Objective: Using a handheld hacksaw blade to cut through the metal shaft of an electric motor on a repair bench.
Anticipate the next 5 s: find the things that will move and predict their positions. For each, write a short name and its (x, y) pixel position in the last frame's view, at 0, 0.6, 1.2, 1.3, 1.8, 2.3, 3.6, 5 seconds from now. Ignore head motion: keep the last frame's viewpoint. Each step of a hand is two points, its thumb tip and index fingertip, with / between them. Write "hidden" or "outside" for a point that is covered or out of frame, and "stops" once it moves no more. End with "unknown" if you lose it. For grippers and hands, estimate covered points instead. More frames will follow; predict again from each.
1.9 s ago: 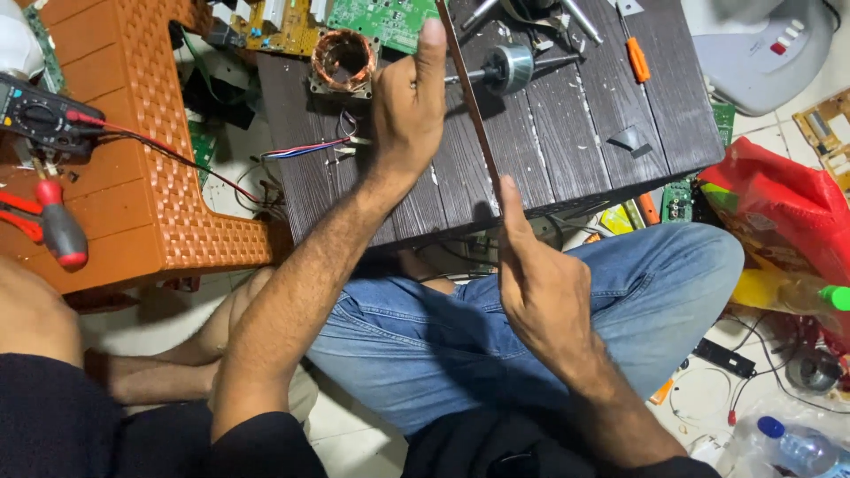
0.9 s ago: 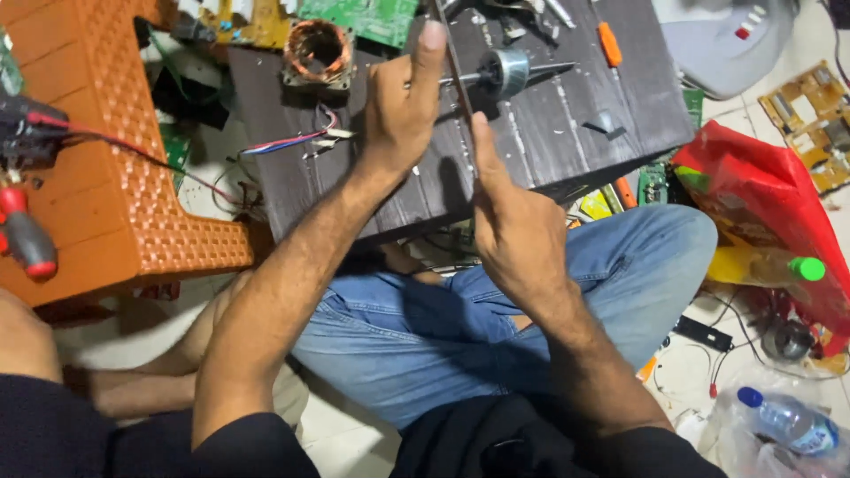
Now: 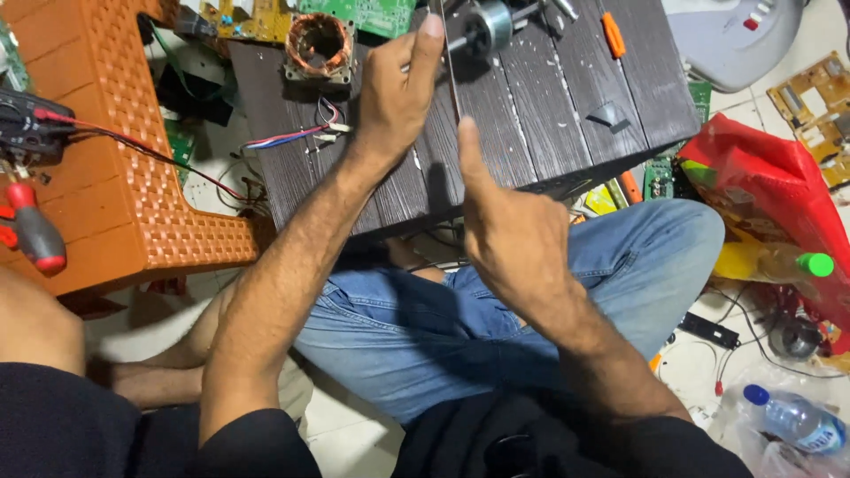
rusty hacksaw blade: (448, 56) (458, 77) (456, 85) (457, 85) (457, 74) (459, 78) (468, 78) (443, 92)
motor rotor with metal shaft: (486, 28) (501, 62) (492, 66) (493, 66) (492, 74) (496, 59) (513, 89) (503, 109)
left hand: (432, 39)/(422, 87) (437, 47)/(411, 100) (420, 49)/(402, 103) (420, 48)/(402, 104) (414, 41)/(397, 105) (423, 51)/(414, 109) (428, 50)/(421, 110) (447, 118)/(448, 161)
right hand: (475, 197)/(470, 122) (494, 218)/(492, 144) (493, 225)/(495, 146) (494, 225)/(497, 147) (500, 221)/(505, 142) (501, 223)/(502, 141) (499, 227)/(507, 142) (496, 218)/(487, 151)

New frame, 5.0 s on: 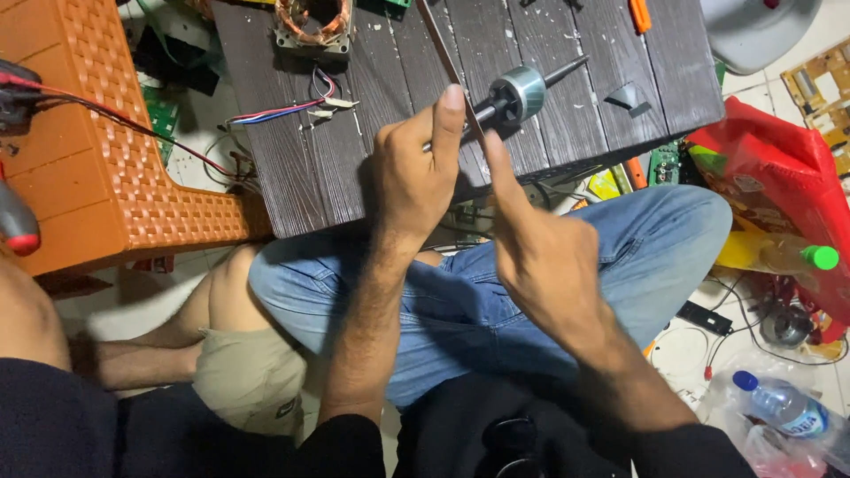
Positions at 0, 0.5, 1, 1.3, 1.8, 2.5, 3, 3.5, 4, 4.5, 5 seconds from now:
rusty hacksaw blade: (452, 73) (452, 73) (447, 63) (500, 158) (492, 153) (486, 144) (497, 166) (449, 60) (448, 48) (476, 124) (464, 113)
motor rotor with metal shaft: (517, 96) (515, 94) (502, 89) (506, 97) (511, 100) (511, 101) (507, 102) (516, 102) (514, 89) (504, 78) (498, 82)
left hand: (455, 104)/(453, 149) (455, 102)/(459, 139) (453, 104)/(459, 140) (441, 113)/(468, 135) (446, 116)/(452, 154) (459, 115)/(454, 156) (452, 115)/(457, 155) (457, 110)/(441, 155) (445, 106)/(455, 133) (442, 102)/(454, 126) (437, 105)/(461, 123)
right hand: (501, 214)/(496, 142) (504, 217)/(491, 143) (494, 200)/(483, 119) (541, 283)/(538, 227) (532, 276)/(524, 229) (529, 270)/(523, 207) (540, 282)/(534, 225) (493, 190)/(484, 118) (490, 178)/(485, 102) (520, 254)/(513, 186) (517, 235)/(504, 170)

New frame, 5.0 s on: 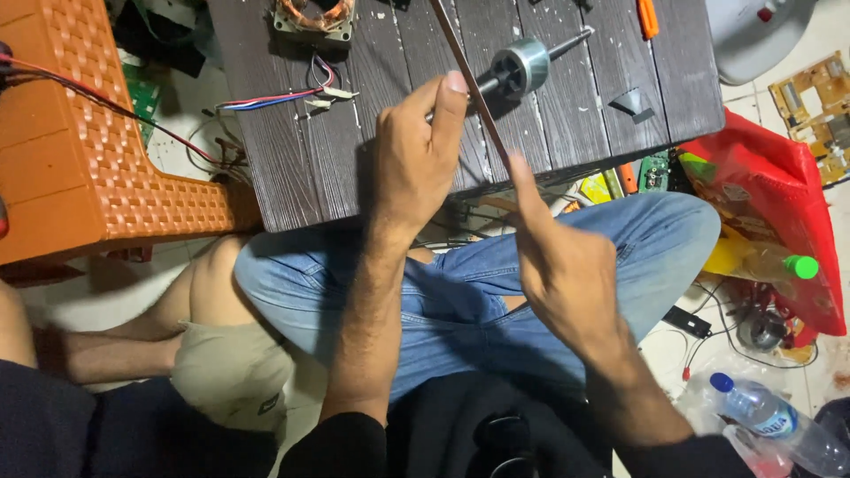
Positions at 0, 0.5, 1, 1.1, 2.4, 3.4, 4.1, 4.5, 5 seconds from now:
rusty hacksaw blade: (478, 100) (481, 79) (489, 77) (510, 127) (481, 35) (498, 38) (502, 57) (494, 39) (497, 49)
motor rotor with metal shaft: (519, 68) (531, 69) (542, 72) (537, 71) (549, 69) (556, 54) (561, 71) (555, 58) (555, 54)
left hand: (455, 88)/(475, 109) (466, 83)/(477, 116) (479, 90)/(479, 133) (476, 90)/(477, 131) (487, 83)/(467, 129) (492, 90)/(476, 117) (491, 99)/(471, 124) (489, 100)/(468, 116) (489, 94)/(467, 109)
right hand: (523, 228)/(517, 161) (525, 219)/(522, 140) (532, 215)/(532, 141) (550, 255)/(548, 192) (515, 164)/(512, 82) (534, 166)/(525, 81) (541, 196)/(535, 114) (522, 144)/(520, 74) (538, 178)/(528, 100)

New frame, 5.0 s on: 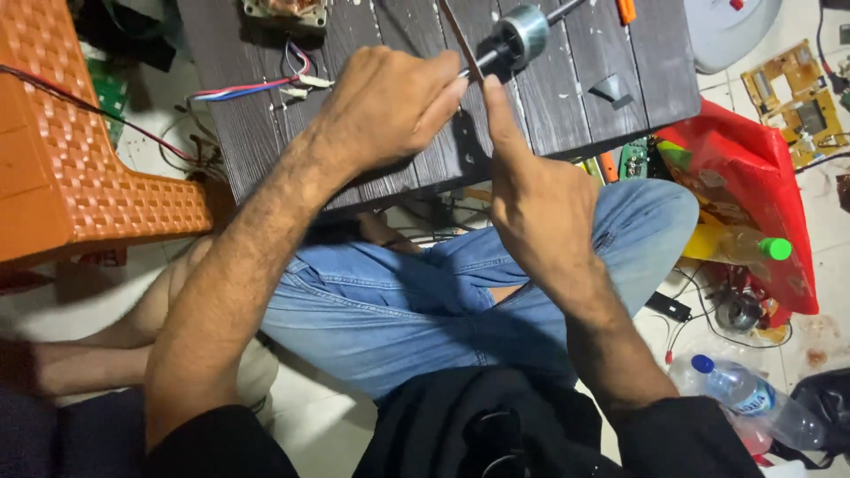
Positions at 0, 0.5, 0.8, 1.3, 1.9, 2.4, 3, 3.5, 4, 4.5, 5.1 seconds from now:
rusty hacksaw blade: (460, 33) (452, 21) (486, 103) (479, 103) (466, 54) (459, 58) (466, 37) (459, 35) (467, 37) (471, 42) (459, 31)
motor rotor with metal shaft: (518, 37) (523, 45) (520, 52) (510, 50) (527, 50) (518, 46) (524, 34) (527, 41) (535, 41) (531, 37) (519, 30)
left hand: (454, 80)/(433, 97) (450, 89)/(432, 94) (453, 91)/(436, 98) (444, 89)/(426, 99) (453, 90)/(432, 84) (450, 91)/(429, 87) (455, 77)/(433, 79) (452, 84)/(432, 83) (457, 81)/(430, 87) (458, 75)/(434, 76) (452, 71)/(427, 80)
right hand: (508, 164)/(494, 85) (489, 139)/(480, 62) (533, 234)/(524, 166) (532, 233)/(522, 166) (511, 185)/(500, 103) (500, 200)/(495, 113) (498, 150)/(494, 71) (504, 144)/(487, 67) (504, 136)/(493, 66) (513, 147)/(494, 65) (502, 134)/(491, 66)

